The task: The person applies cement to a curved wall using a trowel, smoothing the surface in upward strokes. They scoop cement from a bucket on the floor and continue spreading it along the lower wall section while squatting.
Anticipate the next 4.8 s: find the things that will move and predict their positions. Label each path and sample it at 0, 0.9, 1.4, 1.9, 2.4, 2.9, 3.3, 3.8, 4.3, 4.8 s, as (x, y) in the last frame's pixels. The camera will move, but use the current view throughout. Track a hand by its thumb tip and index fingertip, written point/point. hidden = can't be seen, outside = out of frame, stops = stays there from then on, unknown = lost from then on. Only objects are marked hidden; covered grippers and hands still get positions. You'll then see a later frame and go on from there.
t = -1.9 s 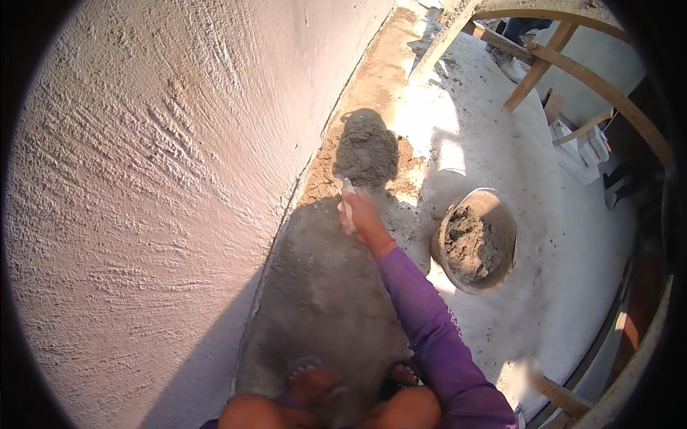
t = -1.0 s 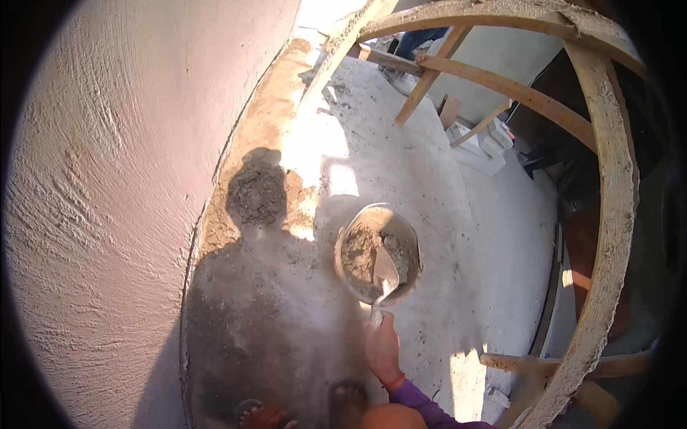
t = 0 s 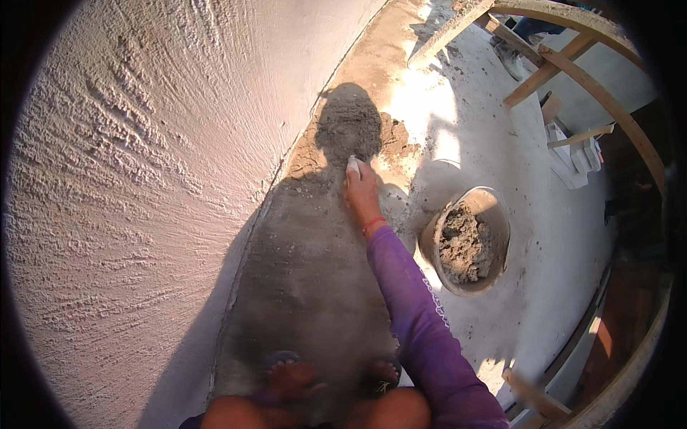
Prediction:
pointed metal trowel with pale handle: (353, 160) (516, 252) (380, 218) (300, 174) (443, 208) (447, 208) (303, 196) (300, 183) (486, 226) (374, 197)
right hand: (352, 172)/(352, 166) (483, 294)/(506, 276) (383, 265)/(390, 252) (293, 179)/(292, 184) (439, 247)/(428, 234) (423, 270)/(427, 256) (297, 212)/(294, 218) (306, 202)/(295, 205) (469, 277)/(472, 266) (361, 215)/(360, 221)

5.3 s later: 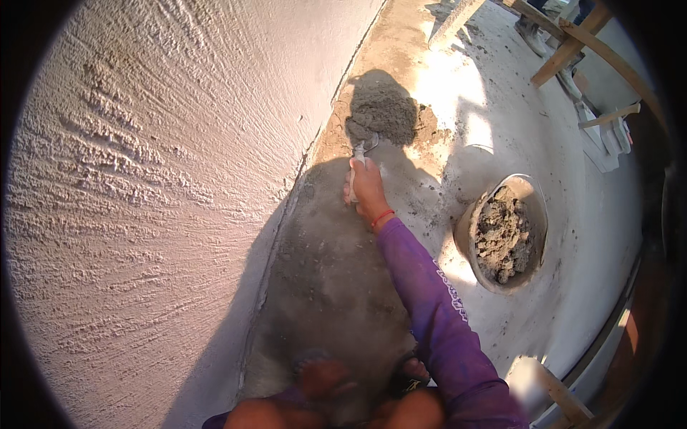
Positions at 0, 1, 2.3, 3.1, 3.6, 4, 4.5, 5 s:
pointed metal trowel with pale handle: (361, 150) (511, 214) (334, 149) (568, 224) (379, 145) (359, 139) (392, 139) (552, 198)
right hand: (347, 161)/(347, 165) (496, 258)/(493, 247) (327, 166)/(325, 170) (532, 267)/(541, 254) (370, 159)/(367, 164) (358, 142)/(351, 146) (403, 162)/(392, 156) (519, 249)/(527, 234)

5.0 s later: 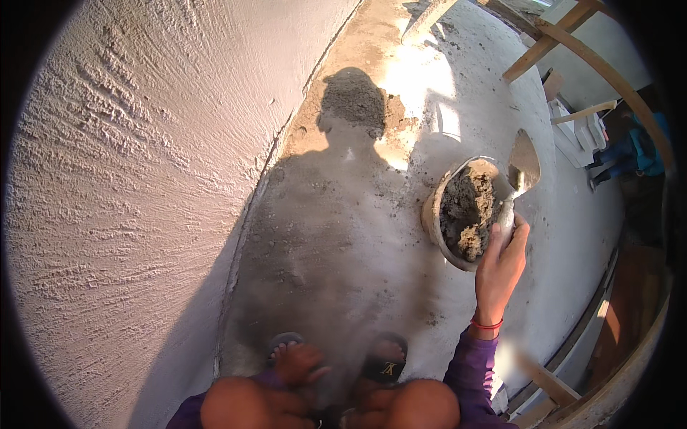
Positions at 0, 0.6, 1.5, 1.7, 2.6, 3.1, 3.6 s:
pointed metal trowel with pale handle: (521, 178) (321, 128) (427, 157) (505, 206) (335, 239) (392, 245) (385, 242)
left hand: (328, 370)/(321, 359) (333, 371)/(325, 361) (331, 370)/(323, 361) (332, 366)/(324, 357) (300, 298)/(294, 283) (299, 283)/(295, 273) (317, 315)/(315, 305)
right hand: (489, 226)/(497, 213) (309, 144)/(311, 147) (444, 192)/(429, 182) (490, 245)/(494, 234) (352, 274)/(354, 268) (389, 282)/(395, 278) (385, 282)/(393, 270)

